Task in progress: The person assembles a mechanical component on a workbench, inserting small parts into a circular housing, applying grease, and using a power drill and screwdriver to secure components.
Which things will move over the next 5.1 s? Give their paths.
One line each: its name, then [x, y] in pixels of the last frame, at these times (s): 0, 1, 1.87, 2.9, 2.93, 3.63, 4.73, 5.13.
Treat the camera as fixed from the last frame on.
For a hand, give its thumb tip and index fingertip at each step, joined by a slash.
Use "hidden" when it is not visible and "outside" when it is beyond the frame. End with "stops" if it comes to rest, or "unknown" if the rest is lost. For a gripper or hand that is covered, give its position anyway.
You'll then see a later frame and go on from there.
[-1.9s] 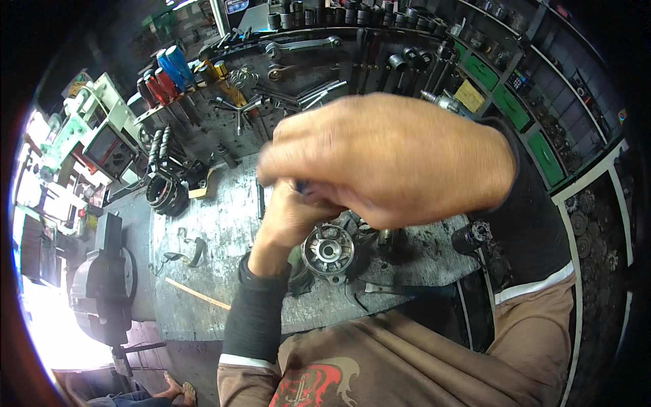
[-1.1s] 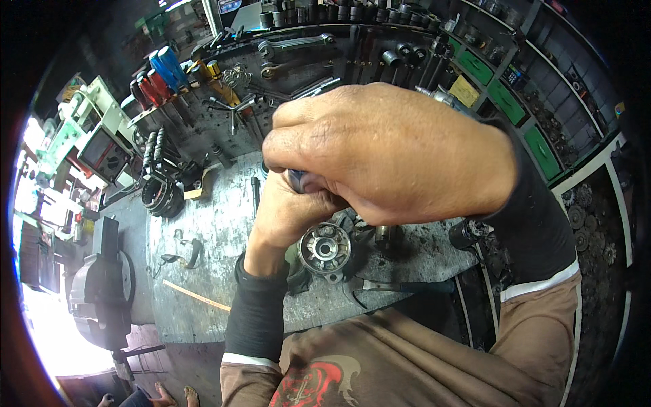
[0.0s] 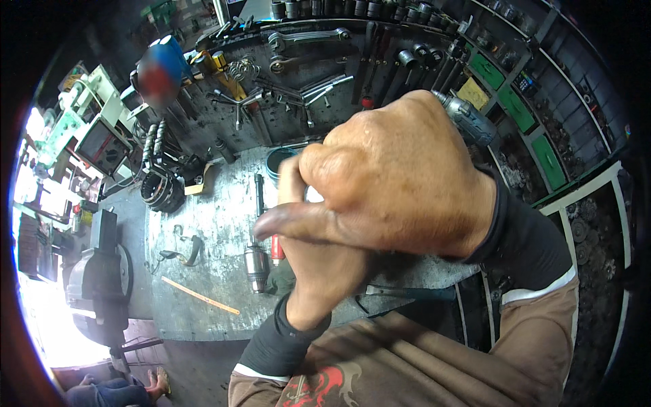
slim blue screwdriver: [312, 194] hidden hidden [426, 221] [427, 221] [434, 234] stops
large blue screwdriver with metal cap: [176, 60] [176, 60] [176, 60] [176, 57] [178, 57] [258, 135] [289, 227] [269, 229]
claw hammer: [387, 292] [387, 292] [387, 292] [387, 292] [387, 292] [388, 292] [439, 203] [386, 182]
round aluminium motor housing: [329, 253] [329, 253] [329, 253] [329, 253] [329, 253] [329, 253] [334, 256] [366, 252]
left hand: [358, 202]/[332, 172] [335, 249]/[339, 233] [346, 259]/[346, 242] [191, 53]/[170, 67] [190, 52]/[169, 66] [253, 125]/[269, 120] [311, 237]/[302, 226] [273, 223]/[276, 225]
right hand: [289, 239]/[335, 177] [323, 226]/[312, 229] [341, 209]/[338, 237] [421, 232]/[426, 214] [421, 233]/[425, 215] [381, 300]/[380, 287] [372, 224]/[383, 202] [341, 202]/[348, 183]

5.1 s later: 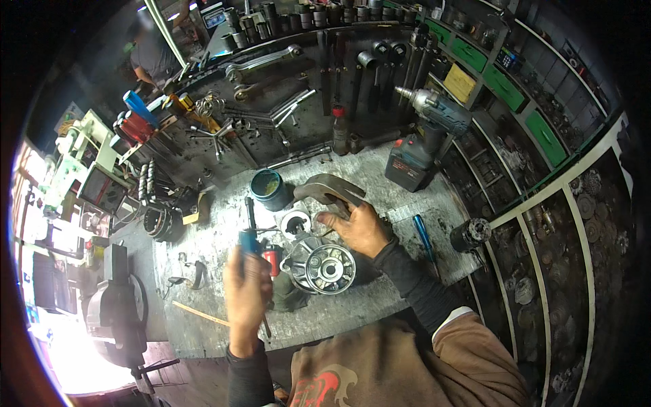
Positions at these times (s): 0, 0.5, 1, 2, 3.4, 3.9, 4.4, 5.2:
large blue screwdriver with metal cap: [250, 251] [315, 157] [320, 158] [349, 164] [359, 172] [366, 176] [367, 178] [379, 185]
claw hammer: [336, 198] [431, 210] [459, 221] [415, 52] [451, 86] [439, 93] [461, 92] [465, 121]
left hand: [252, 246]/[257, 247] [303, 145]/[317, 155] [299, 146]/[329, 159] [339, 164]/[371, 169] [349, 160]/[382, 176] [354, 164]/[387, 180] [356, 168]/[390, 183] [370, 183]/[397, 198]
right hand: [318, 217]/[327, 196] [417, 218]/[414, 216] [447, 229]/[445, 240] [368, 48]/[389, 63] [434, 101]/[452, 119] [423, 112]/[444, 137] [453, 101]/[472, 132] [457, 144]/[473, 159]

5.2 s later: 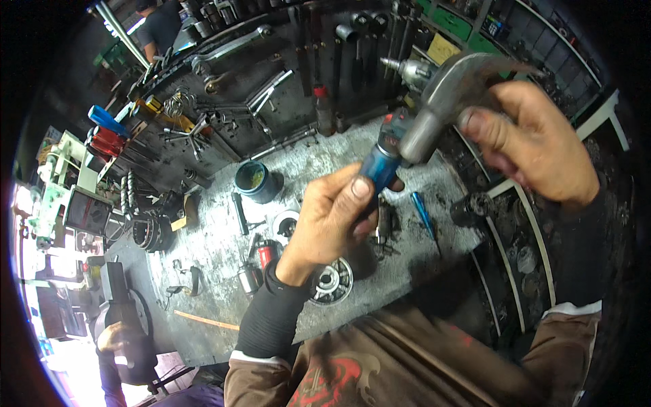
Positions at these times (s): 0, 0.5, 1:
claw hammer: [466, 92] [472, 90] [475, 113]
right hand: [466, 119]/[480, 135] [478, 115]/[486, 141] [473, 140]/[479, 163]

